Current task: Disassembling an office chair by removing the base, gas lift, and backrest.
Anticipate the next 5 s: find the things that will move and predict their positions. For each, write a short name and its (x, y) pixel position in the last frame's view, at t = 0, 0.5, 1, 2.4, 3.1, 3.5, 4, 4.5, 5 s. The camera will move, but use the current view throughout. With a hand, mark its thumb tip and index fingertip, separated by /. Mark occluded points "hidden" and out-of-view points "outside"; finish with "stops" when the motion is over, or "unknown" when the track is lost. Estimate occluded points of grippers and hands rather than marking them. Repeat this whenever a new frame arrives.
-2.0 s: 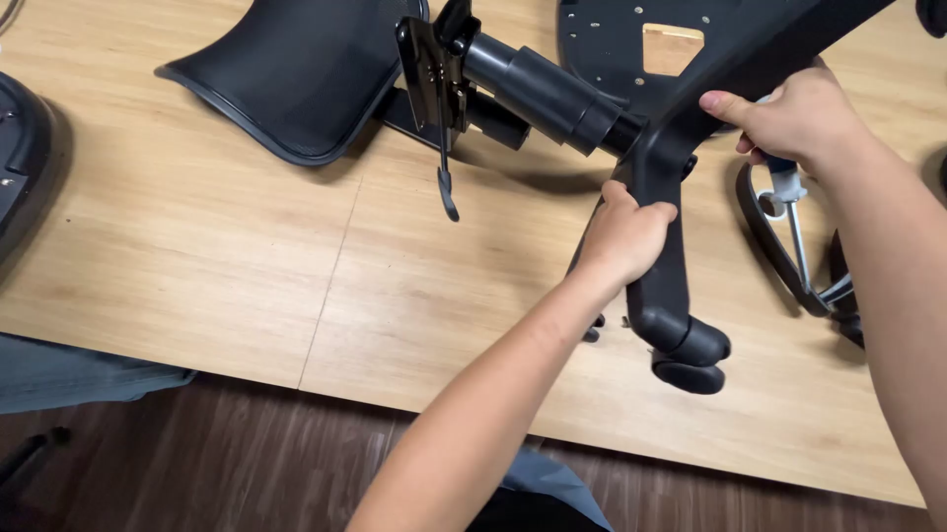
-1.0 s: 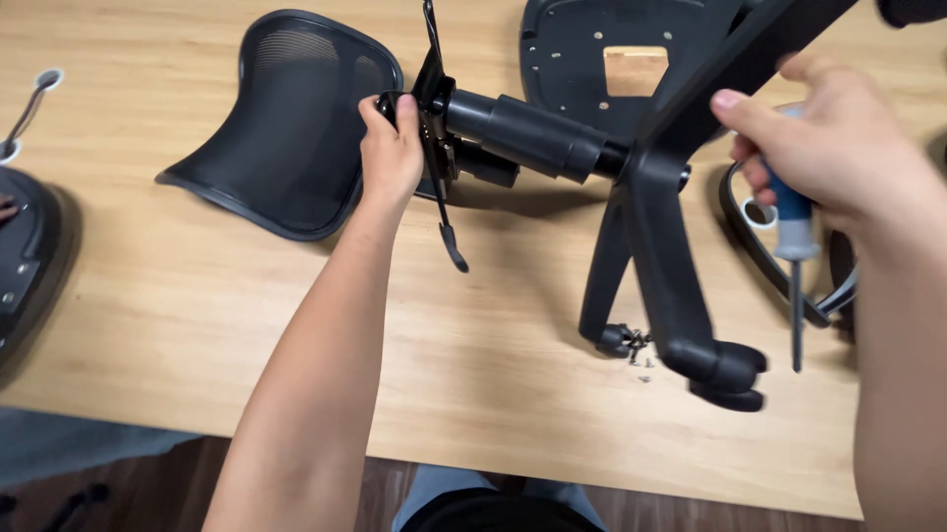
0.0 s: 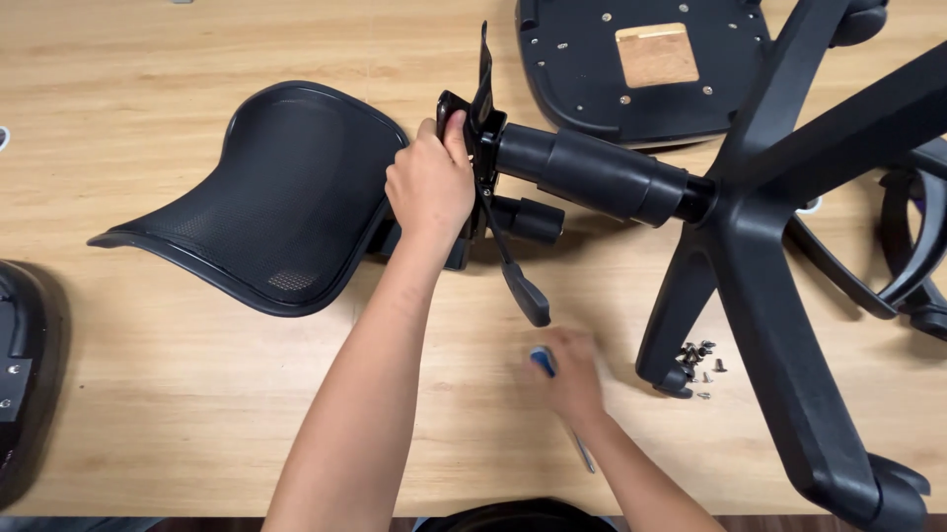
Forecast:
black office chair frame with wheeled base and mesh backrest: (536, 155) (524, 175) (534, 178) (539, 178) (560, 201) (571, 169) (576, 164) (583, 182) (578, 169)
blue and grey screwdriver: (562, 402) (533, 421) stops
left hand: (458, 113)/(445, 146) (448, 172)/(433, 197) (462, 275)/(443, 225) (411, 334)/(443, 288) (409, 396)/(452, 334) (412, 371)/(448, 340) (400, 368)/(427, 352) (404, 393)/(431, 384) (444, 371)/(500, 325)
right hand: (529, 365)/(545, 334) (652, 278)/(716, 270) (652, 276)/(727, 265) (731, 297)/(813, 250) (836, 308)/(880, 263) (942, 251)/(939, 208) outside outside (938, 125)/(932, 127)

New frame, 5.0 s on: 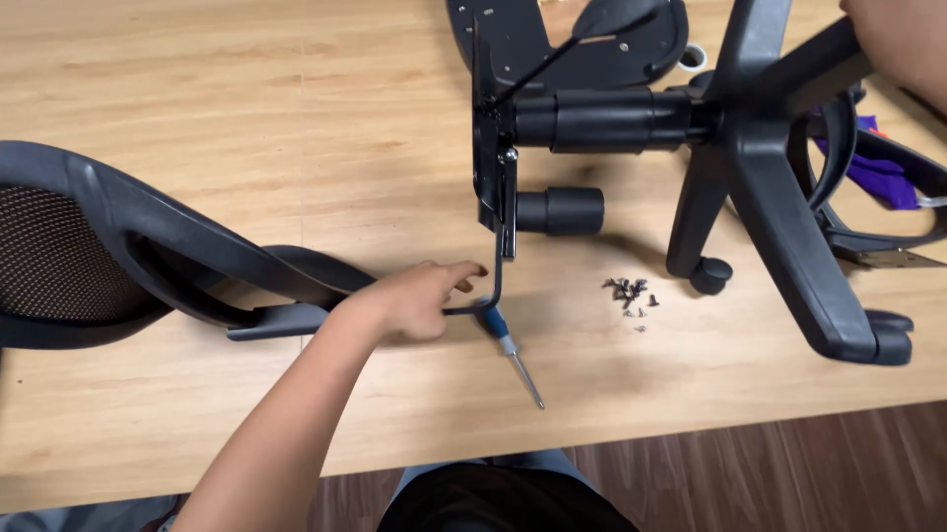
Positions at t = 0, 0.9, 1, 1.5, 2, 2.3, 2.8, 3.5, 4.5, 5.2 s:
black office chair frame with wheeled base and mesh backrest: (542, 120) (537, 142) (528, 139) (525, 149) stops
left hand: (430, 313)/(480, 269) (464, 332)/(480, 278) (454, 332)/(478, 274) (517, 196)/(469, 191) (498, 206)/(486, 212) (504, 207)/(490, 214) (502, 211)/(484, 217) (499, 208)/(484, 207) (496, 222)/(482, 216) (495, 222)/(489, 225)
right hand: (866, 54)/(862, 56) (744, 104)/(712, 86) (631, 159)/(625, 132) (560, 188)/(556, 217) (564, 211)/(563, 190) (572, 196)/(561, 217) (581, 192)/(552, 221) (570, 225)/(563, 209) (587, 237)/(585, 210) (575, 245)/(578, 202)

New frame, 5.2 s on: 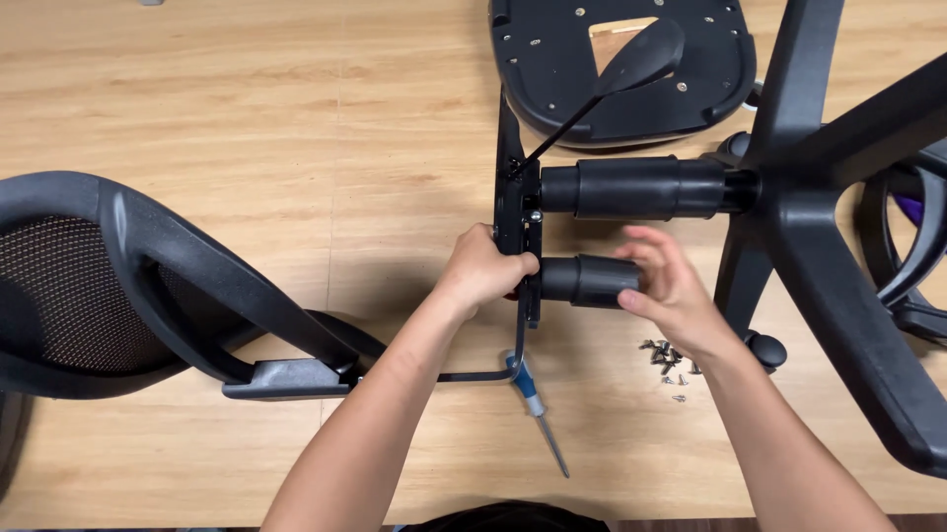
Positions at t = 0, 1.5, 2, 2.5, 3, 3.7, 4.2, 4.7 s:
left hand: (531, 265)/(524, 266) (529, 268)/(524, 266) (534, 270)/(527, 265) (525, 261)/(522, 259) (530, 270)/(523, 265) (533, 251)/(530, 247) (530, 240)/(526, 238) (526, 243)/(514, 236)
right hand: (615, 294)/(620, 245) (609, 295)/(608, 257) (620, 276)/(609, 247) (636, 261)/(603, 270) (626, 287)/(615, 256) (631, 261)/(615, 272) (621, 223)/(599, 275) (517, 361)/(534, 339)

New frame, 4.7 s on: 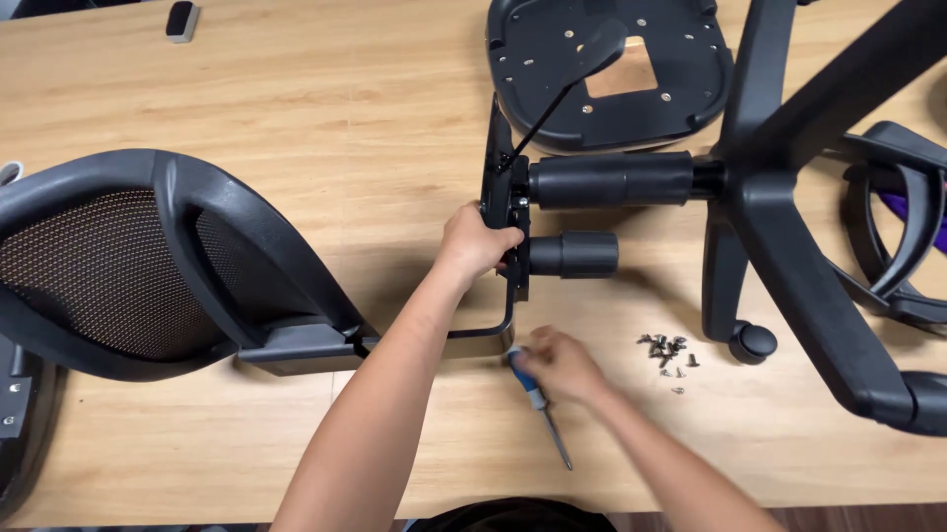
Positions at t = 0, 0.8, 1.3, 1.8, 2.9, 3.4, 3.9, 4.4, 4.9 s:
blue and grey screwdriver: (536, 398) (695, 315) (703, 284) (744, 274) (680, 288) (689, 293) (696, 284) (698, 275) (704, 277)
left hand: (521, 234)/(510, 229) (589, 326)/(597, 306) (613, 265)/(614, 251) (614, 264)/(618, 256) (613, 270)/(626, 275) (613, 272)/(629, 275) (567, 251)/(559, 247) (543, 244)/(550, 245) (541, 257)/(555, 249)
right hand: (519, 354)/(536, 334) (743, 299)/(732, 296) (725, 282)/(721, 275) (729, 275)/(729, 272) (719, 298)/(704, 298) (726, 313)/(721, 315) (718, 308)/(703, 307) (718, 297)/(700, 270) (730, 286)/(709, 253)

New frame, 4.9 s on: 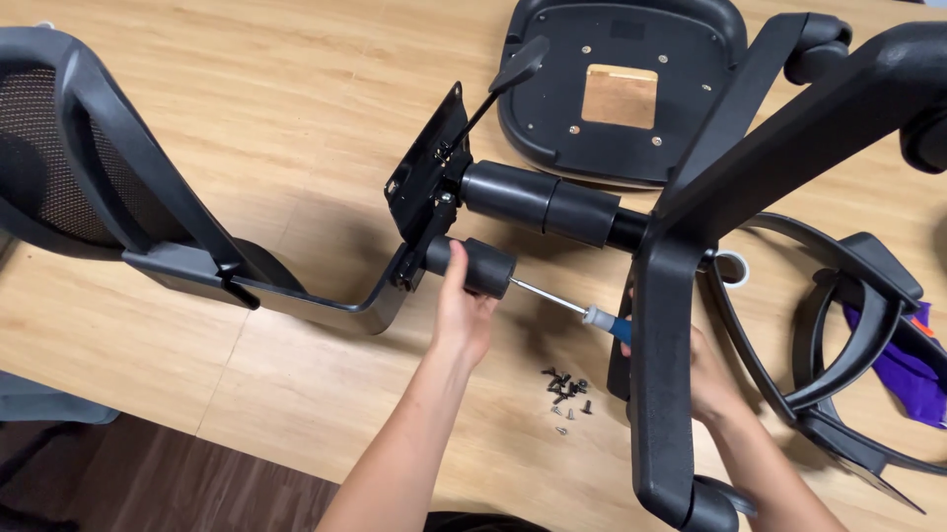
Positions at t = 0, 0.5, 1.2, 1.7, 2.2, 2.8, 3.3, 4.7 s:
left hand: (452, 248)/(480, 247) (472, 270)/(481, 254) (480, 270)/(491, 263) (551, 285)/(552, 296) (551, 282)/(549, 275) (547, 288)/(549, 276) (544, 282)/(553, 297) (546, 289)/(555, 280)
right hand: (634, 337)/(631, 298) (667, 340)/(640, 326) (657, 344)/(640, 320) (633, 344)/(641, 325) (678, 331)/(665, 322) (684, 323)/(664, 333) (658, 340)/(661, 319) (688, 315)/(641, 311)

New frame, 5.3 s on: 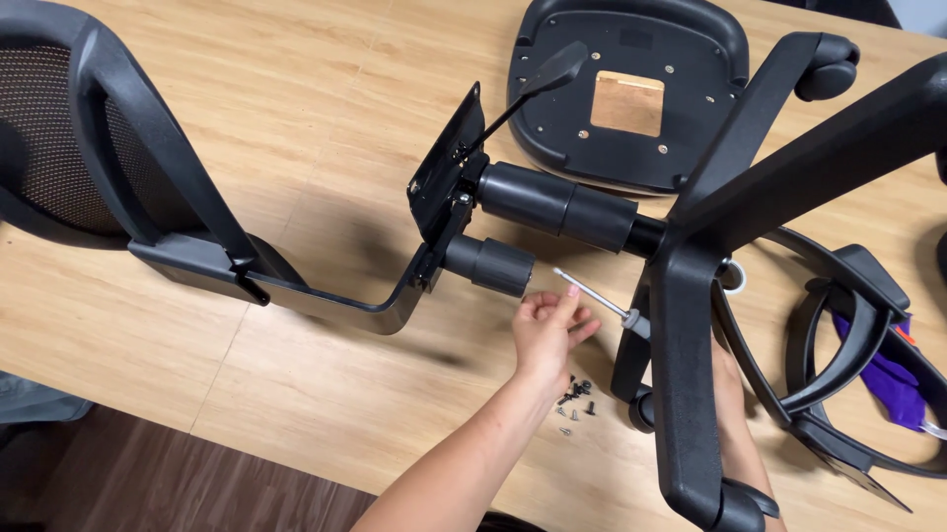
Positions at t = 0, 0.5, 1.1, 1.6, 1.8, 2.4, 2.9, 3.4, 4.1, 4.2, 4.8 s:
left hand: (573, 288)/(560, 297) (562, 278)/(572, 284) (559, 276)/(570, 287) (551, 281)/(563, 290) (546, 288)/(557, 284) (554, 287)/(559, 278) (548, 287)/(552, 282) (547, 290)/(554, 279) (555, 286)/(559, 279) (555, 285)/(558, 279) (546, 286)/(557, 277)
right hand: (705, 331)/(669, 345) (684, 342)/(657, 350) (710, 338)/(676, 344) (688, 344)/(678, 322) (666, 358)/(664, 344) (696, 323)/(675, 312) (693, 334)/(678, 319) (657, 347)/(660, 339) (704, 345)/(678, 335) (703, 343)/(675, 330) (670, 352)/(665, 332)

